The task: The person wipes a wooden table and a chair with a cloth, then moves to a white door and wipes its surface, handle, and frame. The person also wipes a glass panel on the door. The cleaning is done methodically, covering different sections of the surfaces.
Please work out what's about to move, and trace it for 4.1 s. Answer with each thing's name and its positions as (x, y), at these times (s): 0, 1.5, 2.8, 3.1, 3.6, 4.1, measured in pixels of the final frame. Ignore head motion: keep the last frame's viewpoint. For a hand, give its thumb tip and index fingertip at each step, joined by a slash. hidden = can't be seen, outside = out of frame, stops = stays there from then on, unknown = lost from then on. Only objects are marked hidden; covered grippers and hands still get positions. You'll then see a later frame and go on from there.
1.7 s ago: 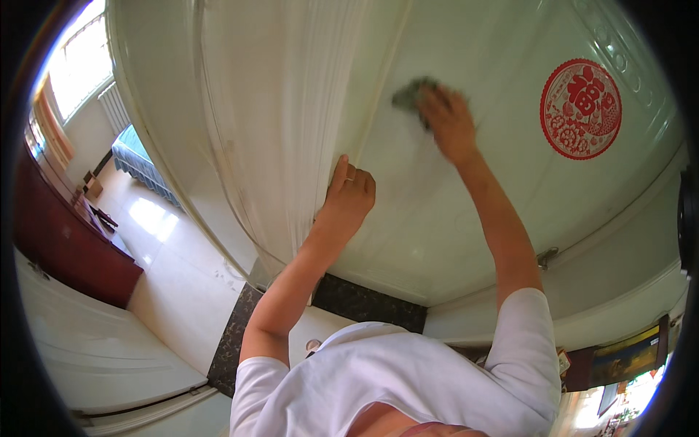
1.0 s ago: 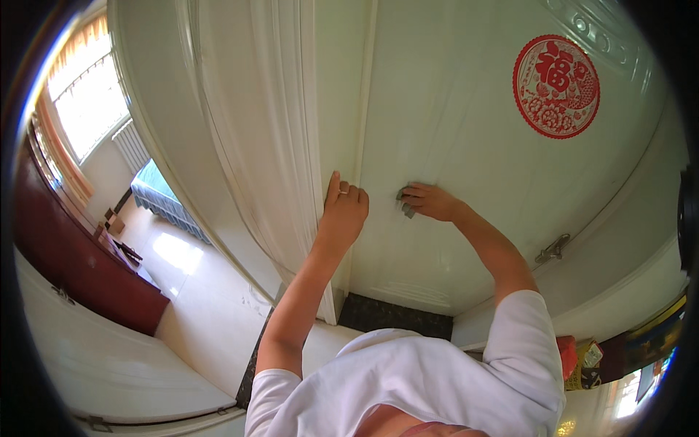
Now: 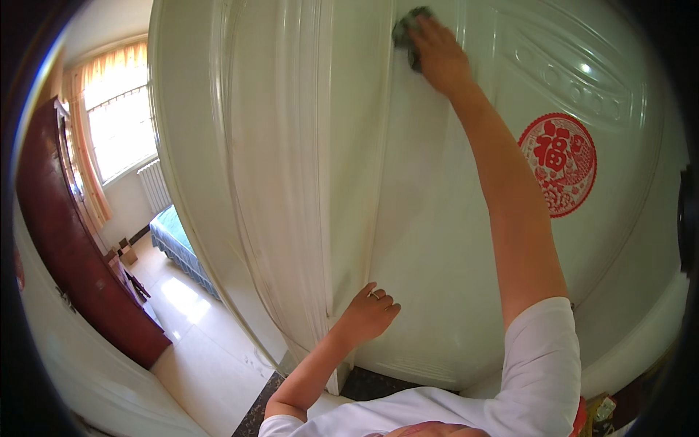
gray-green cleaning cloth: (410, 33) (490, 108) (579, 102) (525, 37) (621, 173) (615, 230)
left hand: (389, 312)/(393, 307) (492, 146)/(503, 126) (567, 129)/(581, 114) (530, 67)/(538, 49) (603, 167)/(618, 173) (601, 227)/(612, 230)
right hand: (426, 51)/(413, 31) (557, 247)/(570, 227) (547, 280)/(553, 262) (556, 278)/(569, 258) (553, 289)/(565, 272) (553, 327)/(562, 314)

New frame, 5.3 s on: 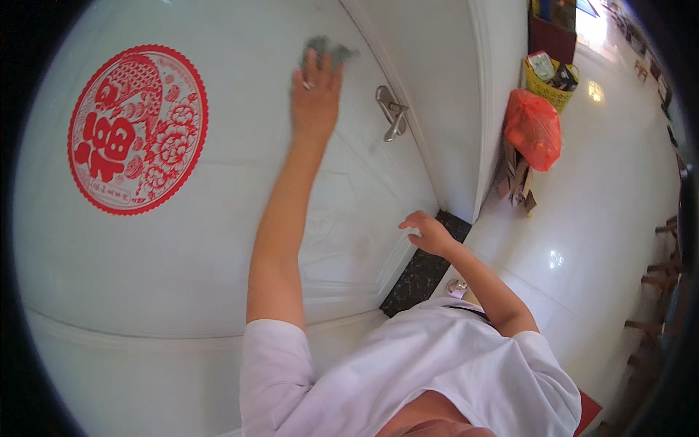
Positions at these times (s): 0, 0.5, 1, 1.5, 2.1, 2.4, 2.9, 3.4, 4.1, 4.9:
gray-green cleaning cloth: (324, 52) (368, 65) (360, 103) (367, 131) (360, 210) (327, 161) (328, 218) (327, 241) (337, 231) (346, 206)
left hand: (332, 88)/(341, 66) (372, 91)/(377, 79) (363, 133)/(370, 113) (371, 159)/(377, 142) (358, 228)/(363, 218) (331, 186)/(342, 168) (325, 238)/(331, 225) (325, 260)/(331, 245) (340, 246)/(344, 238) (346, 221)/(350, 213)
right hand: (411, 238)/(403, 228) (432, 265)/(423, 257) (455, 259)/(446, 252) (471, 262)/(464, 254) (455, 296)/(447, 289) (441, 293)/(434, 286) (479, 300)/(471, 294) (482, 299)/(474, 294) (462, 290)/(453, 285) (441, 285)/(431, 280)

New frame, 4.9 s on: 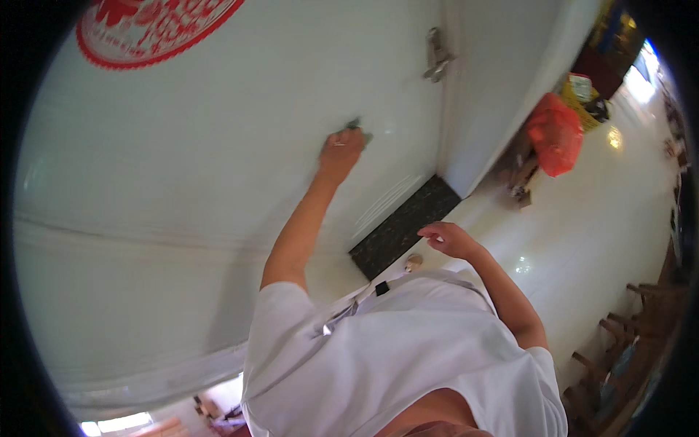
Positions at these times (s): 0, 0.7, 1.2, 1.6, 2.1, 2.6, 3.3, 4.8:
gray-green cleaning cloth: (356, 131) (480, 60) (486, 98) (507, 79) (485, 29) (492, 35) (505, 81) (519, 56)
left hand: (351, 147)/(358, 139) (480, 69)/(465, 50) (502, 90)/(480, 97) (530, 91)/(495, 81) (507, 47)/(477, 33) (508, 55)/(481, 39) (521, 95)/(500, 84) (537, 74)/(523, 59)
right hand: (429, 242)/(421, 234) (495, 171)/(489, 157) (567, 128)/(560, 111) (546, 38)/(532, 31) (530, 35)/(519, 29) (535, 37)/(524, 32) (539, 17)/(528, 15) (547, 21)/(534, 14)

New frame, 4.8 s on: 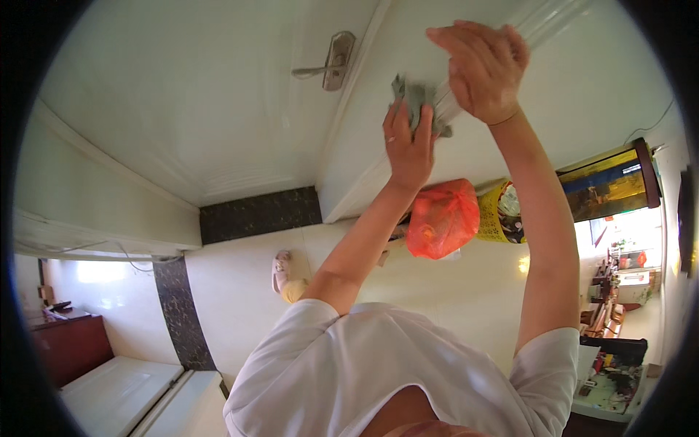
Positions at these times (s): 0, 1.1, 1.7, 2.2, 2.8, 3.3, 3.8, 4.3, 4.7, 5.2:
right hand: (453, 55)/(430, 35) (566, 67)/(574, 48) outside outside outside outside outside outside outside outside

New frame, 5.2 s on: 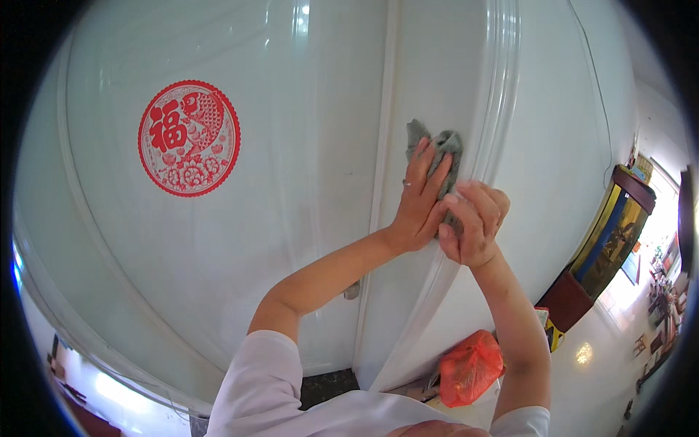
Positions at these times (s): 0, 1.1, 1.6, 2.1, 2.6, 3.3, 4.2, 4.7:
gray-green cleaning cloth: (441, 158) (405, 311) (228, 92) (261, 149) (236, 133) (233, 90) (203, 61) (254, 50)
left hand: (444, 198)/(447, 156) (402, 315)/(395, 300) (231, 102)/(224, 77) (265, 175)/(278, 158) (250, 147)/(257, 124) (245, 113)/(244, 91) (199, 84)/(197, 64) (257, 70)/(271, 47)
right hand: (444, 218)/(445, 199) (452, 196)/(445, 180) (359, 252)/(338, 247) (311, 149)/(307, 122) (310, 144)/(311, 119) (304, 147)/(305, 122) (305, 150)/(302, 127) (306, 153)/(302, 130)

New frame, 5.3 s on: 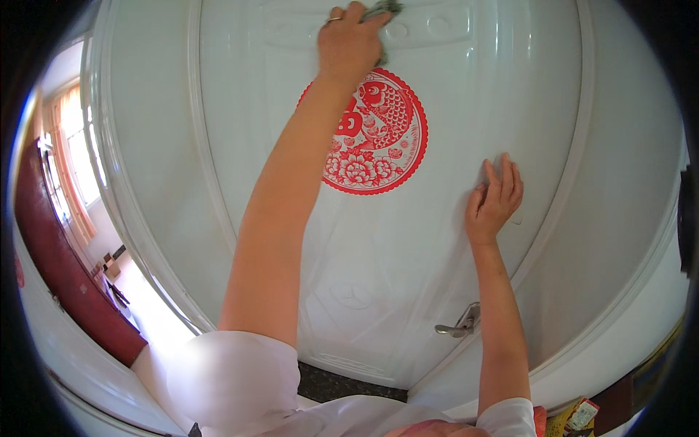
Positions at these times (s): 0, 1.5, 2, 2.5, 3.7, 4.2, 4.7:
gray-green cleaning cloth: (381, 16) outside outside outside (280, 159) (337, 250) (334, 318)
left hand: (370, 33)/(380, 17) (465, 14)/(471, 0) outside (499, 19)/(504, 9) (292, 171)/(287, 149) (353, 261)/(345, 244) (326, 312)/(327, 300)
right hand: (485, 187)/(487, 163) (481, 164)/(488, 132) (474, 163)/(484, 132) (477, 168)/(485, 135) (483, 170)/(490, 137) (447, 196)/(442, 168) (438, 193)/(433, 168)

